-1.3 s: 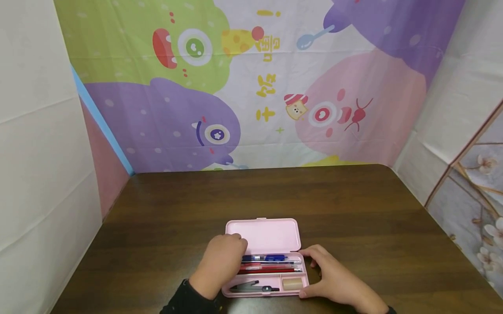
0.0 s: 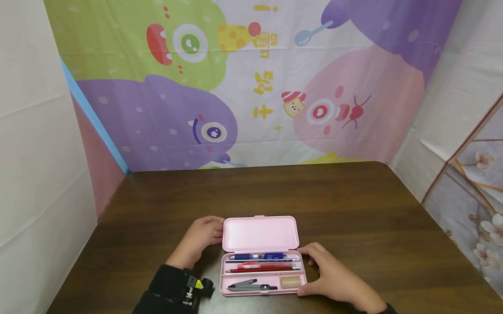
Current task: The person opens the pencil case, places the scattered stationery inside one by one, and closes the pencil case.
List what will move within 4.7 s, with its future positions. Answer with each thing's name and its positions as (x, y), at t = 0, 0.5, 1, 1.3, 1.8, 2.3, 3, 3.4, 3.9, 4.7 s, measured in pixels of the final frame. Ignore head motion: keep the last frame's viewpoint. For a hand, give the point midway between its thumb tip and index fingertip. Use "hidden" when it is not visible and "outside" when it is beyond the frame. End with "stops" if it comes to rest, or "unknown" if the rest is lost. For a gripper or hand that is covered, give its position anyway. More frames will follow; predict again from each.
pink pencil case: (263, 262) (261, 262) (262, 263) (261, 265) (263, 267) (267, 270) stops
left hand: (223, 218) (229, 215) (237, 219) (243, 222) (247, 229) (251, 237) (258, 247) (258, 261) (255, 267) (258, 274)

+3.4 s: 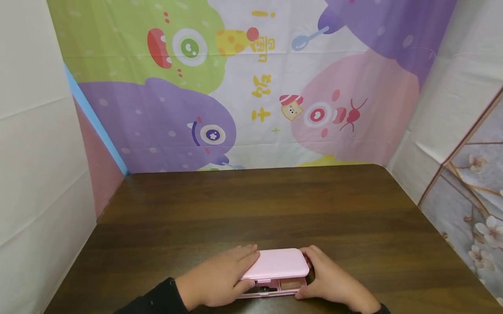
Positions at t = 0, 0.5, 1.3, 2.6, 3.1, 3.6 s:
pink pencil case: (264, 273) (263, 272) (263, 272) (261, 273) (260, 260) (256, 233)
left hand: (256, 262) (252, 268) (255, 275) (222, 264) (227, 260) (225, 231)
right hand: (291, 268) (290, 267) (290, 267) (287, 267) (285, 256) (278, 229)

